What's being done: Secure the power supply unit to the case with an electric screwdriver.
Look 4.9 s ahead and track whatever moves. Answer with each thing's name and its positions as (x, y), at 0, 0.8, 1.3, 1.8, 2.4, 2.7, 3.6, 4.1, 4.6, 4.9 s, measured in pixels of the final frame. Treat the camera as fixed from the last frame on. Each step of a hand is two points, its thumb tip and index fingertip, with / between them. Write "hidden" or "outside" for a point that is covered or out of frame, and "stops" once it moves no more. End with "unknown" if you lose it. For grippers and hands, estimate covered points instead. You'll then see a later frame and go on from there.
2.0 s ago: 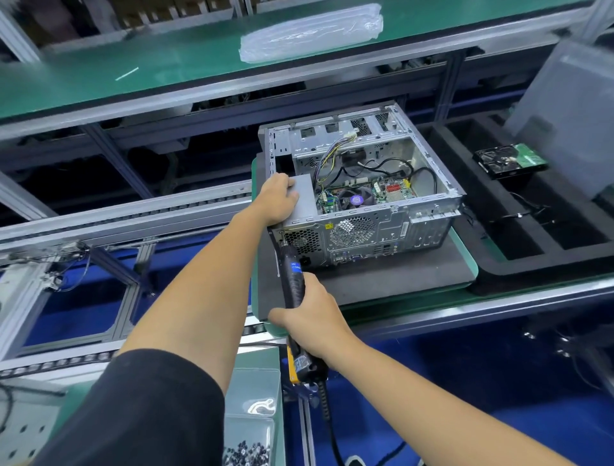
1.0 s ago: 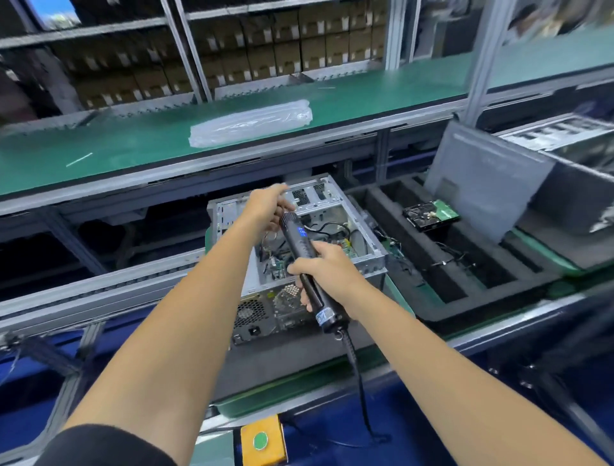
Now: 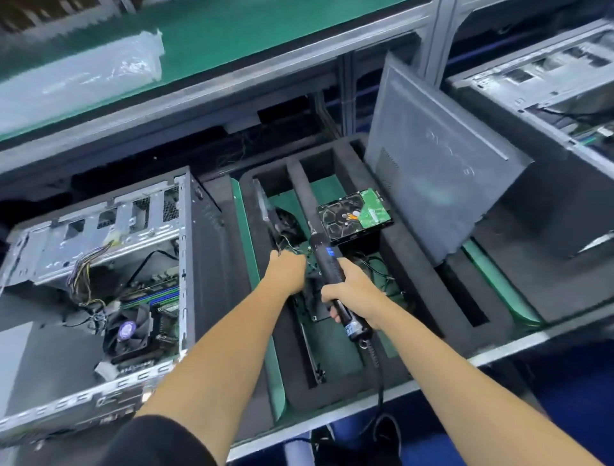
black plastic backplate: (316, 298) (321, 304) (319, 300) (322, 301) (322, 300) (322, 302) (331, 339) (331, 346) stops
left hand: (291, 272)/(296, 272) (303, 282)/(307, 281) (302, 281)/(305, 281) (302, 283)/(307, 280) (305, 290)/(305, 281) (306, 284)/(304, 276) (315, 307)/(315, 308) (292, 269)/(297, 263) (313, 269)/(317, 265) (309, 270)/(314, 273)
right hand: (323, 297)/(319, 275) (328, 293)/(326, 276) (329, 294)/(328, 278) (334, 298)/(334, 281) (334, 300)/(337, 283) (335, 298)/(336, 282) (336, 297)/(334, 279) (338, 297)/(334, 279) (340, 297)/(332, 273) (333, 282)/(334, 274)

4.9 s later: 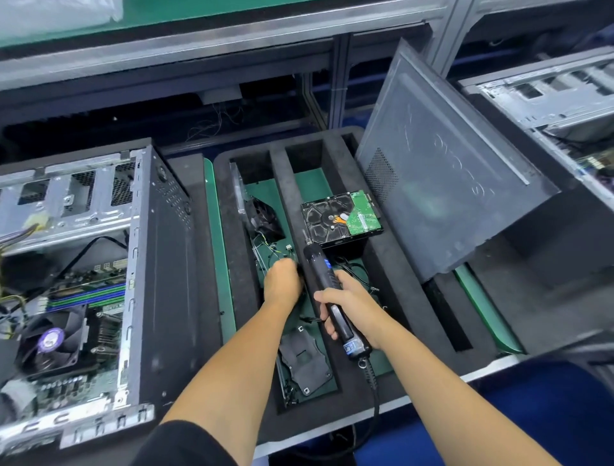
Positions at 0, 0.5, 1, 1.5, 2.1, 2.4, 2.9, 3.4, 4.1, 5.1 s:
black electric screwdriver: (331, 293) (332, 294) (294, 286) (184, 344) outside outside outside outside outside outside
left hand: (286, 274)/(292, 278) (291, 256)/(283, 264) (256, 183)/(254, 188) (115, 210)/(93, 221) outside outside outside outside outside outside
right hand: (315, 296)/(316, 285) (316, 295)/(316, 284) (267, 311)/(266, 269) (135, 403)/(167, 287) outside outside outside outside outside outside

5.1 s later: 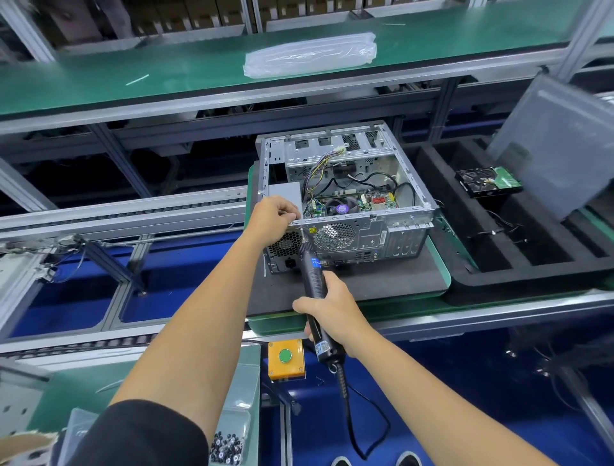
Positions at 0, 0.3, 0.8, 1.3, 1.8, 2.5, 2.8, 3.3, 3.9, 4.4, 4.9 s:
black electric screwdriver: (319, 296) (318, 293) (318, 295) (318, 294) (439, 201) (516, 206) (509, 203) (497, 202) (504, 196) (518, 174) (513, 178)
left hand: (292, 213)/(299, 217) (291, 216)/(299, 218) (291, 218)/(298, 219) (293, 206)/(301, 209) (417, 127)/(409, 143) (449, 203)/(450, 206) (448, 216)/(449, 216) (452, 224)/(455, 222) (455, 207)/(459, 207) (474, 131)/(478, 132) (473, 124)/(473, 126)
right hand: (295, 304)/(307, 288) (294, 302)/(306, 286) (296, 303)/(307, 287) (296, 302)/(309, 287) (413, 205)/(422, 188) (500, 212)/(507, 197) (498, 206)/(491, 197) (489, 204)/(481, 201) (494, 200)/(489, 194) (508, 177)/(498, 166) (499, 185)/(493, 166)

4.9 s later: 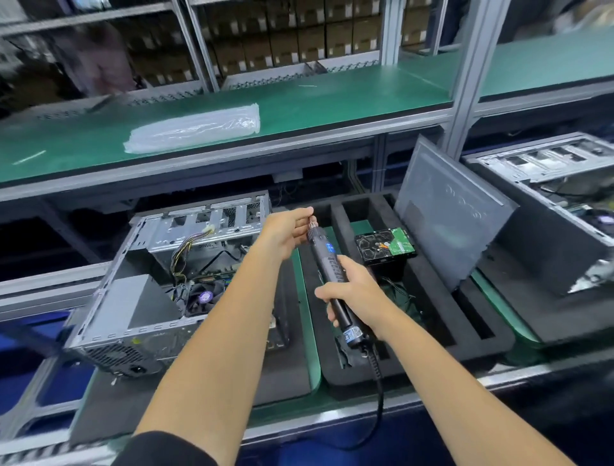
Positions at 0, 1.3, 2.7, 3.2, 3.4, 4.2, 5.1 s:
black electric screwdriver: (335, 281) outside outside outside outside (79, 385) (382, 284)
left hand: (313, 211)/(313, 213) (38, 359)/(42, 371) (70, 352)/(85, 329) (70, 354)/(84, 329) (70, 353)/(85, 329) (100, 248)/(101, 258) (340, 288)/(344, 290)
right hand: (315, 292)/(318, 265) outside outside outside outside (48, 410)/(62, 369) (369, 285)/(366, 273)

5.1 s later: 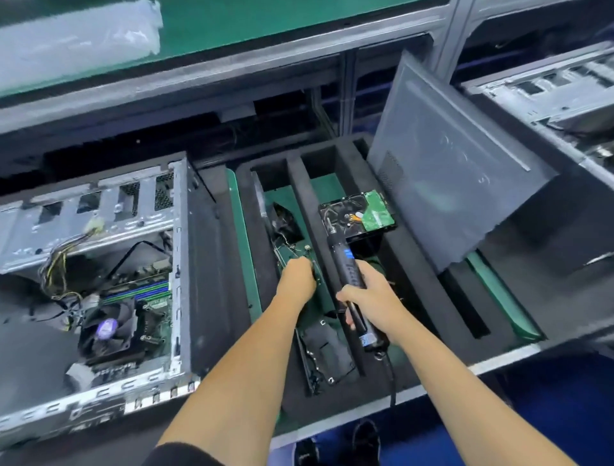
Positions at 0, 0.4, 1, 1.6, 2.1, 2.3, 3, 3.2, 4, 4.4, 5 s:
black electric screwdriver: (355, 288) (352, 275) (345, 270) (278, 284) (19, 461) outside outside outside outside stops
left hand: (302, 279)/(309, 280) (312, 276)/(316, 277) (307, 255)/(319, 242) (224, 190)/(234, 195) outside outside outside outside outside outside/(54, 456) outside/(56, 454)
right hand: (338, 293)/(334, 272) (336, 279)/(333, 261) (330, 278)/(326, 258) (257, 303)/(256, 263) outside outside outside outside outside outside outside

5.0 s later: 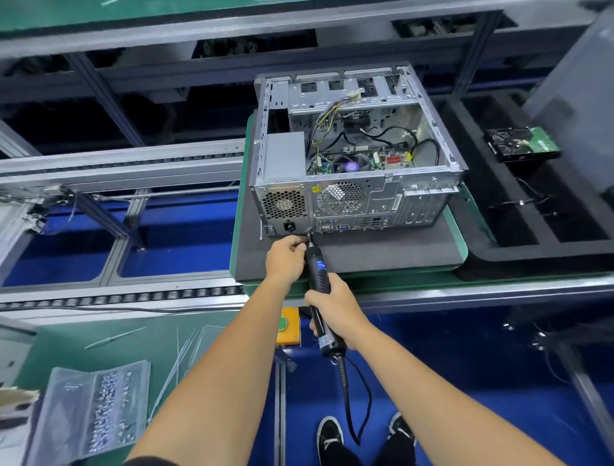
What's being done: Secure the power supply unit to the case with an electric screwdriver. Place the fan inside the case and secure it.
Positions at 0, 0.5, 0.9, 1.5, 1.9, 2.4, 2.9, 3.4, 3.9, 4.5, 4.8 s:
black electric screwdriver: (322, 293) (322, 294) (321, 291) (320, 292) (320, 291) (321, 291) (314, 287) (377, 141) (569, 120) (576, 149) (571, 138)
left hand: (300, 243)/(307, 239) (299, 243)/(307, 238) (299, 243)/(307, 238) (297, 244)/(306, 238) (297, 244)/(306, 239) (298, 244)/(307, 239) (280, 212)/(289, 229) (338, 19)/(338, 51) (562, 27)/(563, 42) (477, 139)/(481, 135) (461, 138)/(442, 133)
right hand: (304, 298)/(311, 286) (304, 298)/(311, 285) (301, 297)/(312, 284) (301, 303)/(312, 284) (297, 303)/(312, 284) (298, 304)/(312, 284) (292, 303)/(297, 266) (350, 136)/(354, 106) (554, 119)/(562, 90) (567, 147)/(563, 134) (555, 142)/(564, 120)

